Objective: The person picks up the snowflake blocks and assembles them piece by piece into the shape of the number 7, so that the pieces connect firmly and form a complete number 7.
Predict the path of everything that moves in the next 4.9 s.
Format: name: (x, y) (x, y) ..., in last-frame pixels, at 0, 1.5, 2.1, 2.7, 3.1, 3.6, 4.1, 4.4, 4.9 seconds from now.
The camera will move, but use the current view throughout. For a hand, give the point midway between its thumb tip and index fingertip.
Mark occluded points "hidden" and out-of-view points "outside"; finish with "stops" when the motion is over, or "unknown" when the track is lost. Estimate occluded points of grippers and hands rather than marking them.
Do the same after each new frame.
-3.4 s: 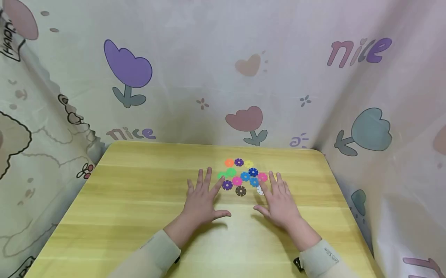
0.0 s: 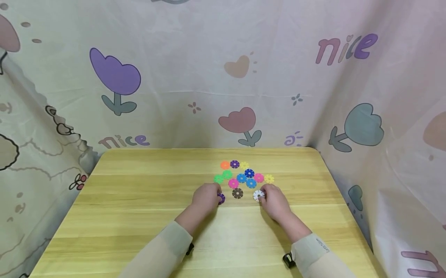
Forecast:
purple snowflake block: (221, 198) (231, 197) (231, 197) (232, 197) (232, 197) (234, 197) (233, 196) (232, 197) (229, 197)
white snowflake block: (259, 195) (243, 198) (242, 198) (241, 197) (241, 196) (242, 196) (241, 196) stops
left hand: (217, 200) (225, 198) (225, 198) (226, 198) (226, 197) (227, 197) (226, 197) (226, 197) (235, 198)
right hand: (256, 196) (243, 202) (242, 202) (240, 201) (240, 200) (241, 201) (239, 201) stops

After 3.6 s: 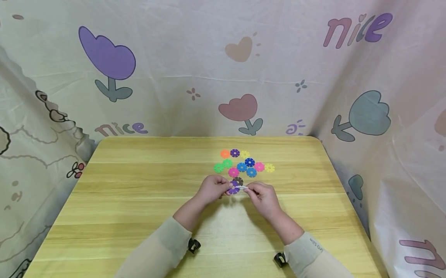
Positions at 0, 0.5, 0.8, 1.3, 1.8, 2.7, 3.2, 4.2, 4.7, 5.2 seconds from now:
white snowflake block: (242, 188) (241, 187) (240, 189) (238, 189) (238, 190) (232, 191) stops
left hand: (226, 188) (226, 188) (226, 188) (234, 190) (234, 193) (230, 193) stops
right hand: (240, 192) (239, 192) (240, 193) (237, 193) (234, 195) (251, 169) (267, 165) (267, 167) (269, 167) (268, 170)

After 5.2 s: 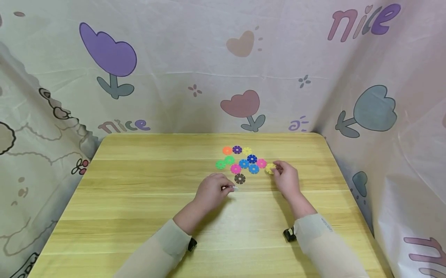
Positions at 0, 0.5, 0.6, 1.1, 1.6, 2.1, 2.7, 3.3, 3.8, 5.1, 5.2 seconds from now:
yellow snowflake block: (270, 168) (258, 171) (254, 176) (248, 181) (245, 183) (244, 183) (242, 183) (241, 182) (241, 183) (237, 182) (237, 182)
right hand: (270, 167) (257, 176) (253, 179) (246, 185) (243, 184) (242, 183) (240, 184) (240, 183) (239, 184) (236, 183) (236, 183)

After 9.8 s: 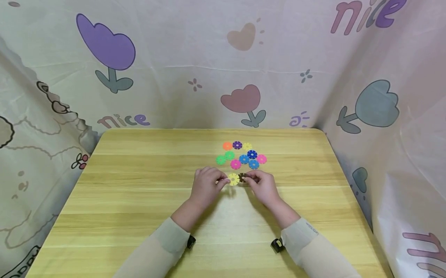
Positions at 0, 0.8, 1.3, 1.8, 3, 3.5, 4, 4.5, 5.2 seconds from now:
brown snowflake block: (242, 178) (245, 176) (243, 178) (242, 179) (241, 181) (238, 182) (235, 181) (231, 181) (229, 182)
right hand: (241, 179) (245, 179) (243, 180) (242, 181) (240, 184) (236, 186) (234, 186) (248, 175) (262, 160)

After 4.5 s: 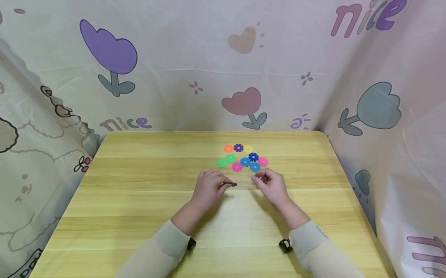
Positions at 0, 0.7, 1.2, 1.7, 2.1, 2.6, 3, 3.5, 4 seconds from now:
right hand: (250, 178) (264, 162) (262, 158) (261, 160) (260, 161) (260, 161) (259, 160) (263, 161) (258, 166)

